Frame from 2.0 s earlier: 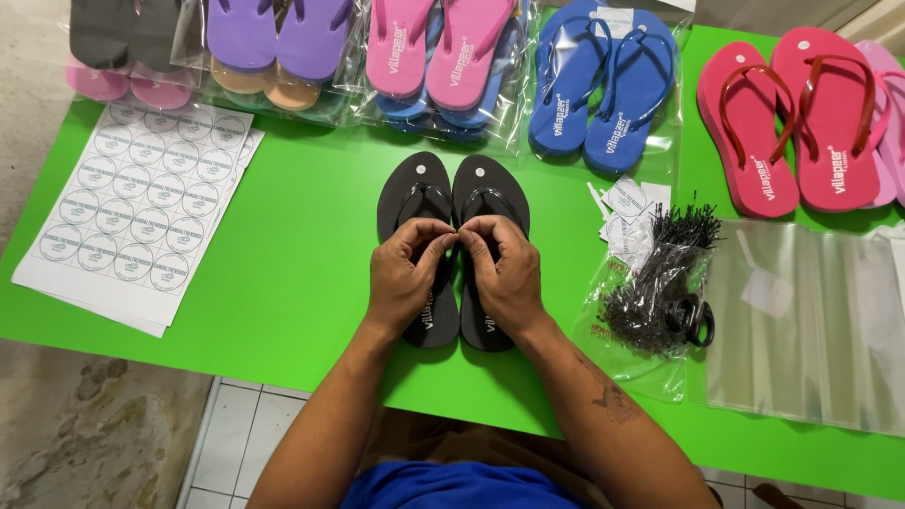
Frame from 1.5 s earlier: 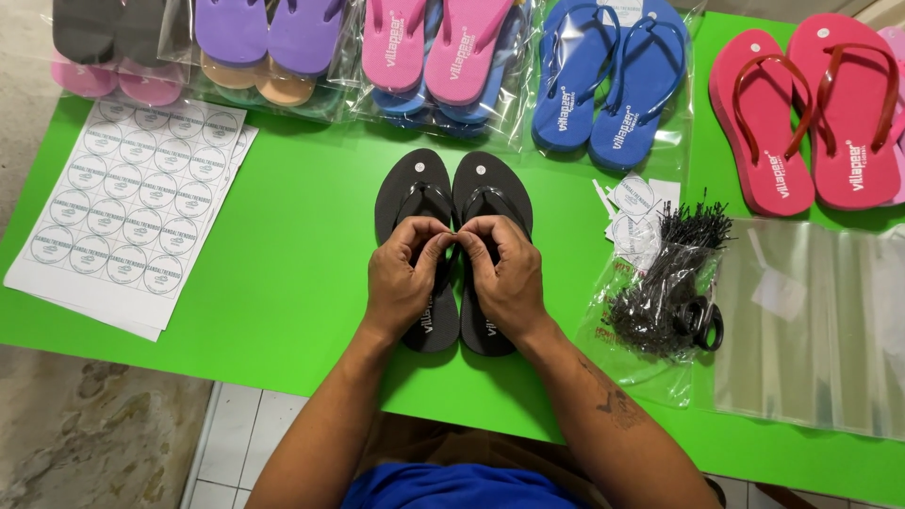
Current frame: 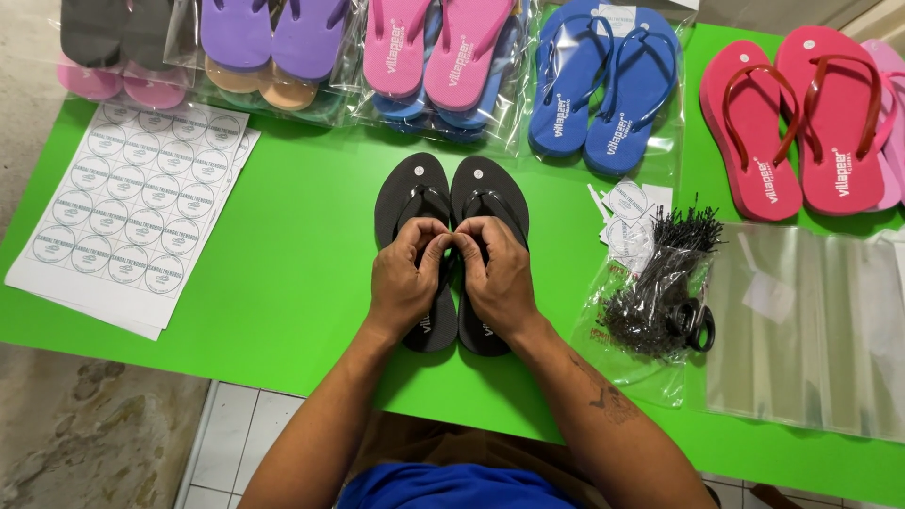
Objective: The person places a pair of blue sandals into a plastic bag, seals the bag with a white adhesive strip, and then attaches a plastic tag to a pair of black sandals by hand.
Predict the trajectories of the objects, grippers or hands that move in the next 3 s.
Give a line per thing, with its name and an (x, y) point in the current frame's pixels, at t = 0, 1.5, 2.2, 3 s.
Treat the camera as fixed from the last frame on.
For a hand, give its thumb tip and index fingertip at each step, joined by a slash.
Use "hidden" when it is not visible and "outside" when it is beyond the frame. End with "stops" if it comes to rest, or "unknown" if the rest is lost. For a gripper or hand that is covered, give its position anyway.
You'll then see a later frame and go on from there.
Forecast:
pair of black sandals: (452, 247) (475, 282) (502, 183) (503, 136)
left hand: (448, 234)/(448, 235) (446, 348)/(411, 294) (452, 266)/(410, 200) (426, 210)/(406, 178)
right hand: (459, 232)/(457, 238) (494, 385)/(524, 336) (535, 299)/(556, 273) (779, 358)/(799, 359)

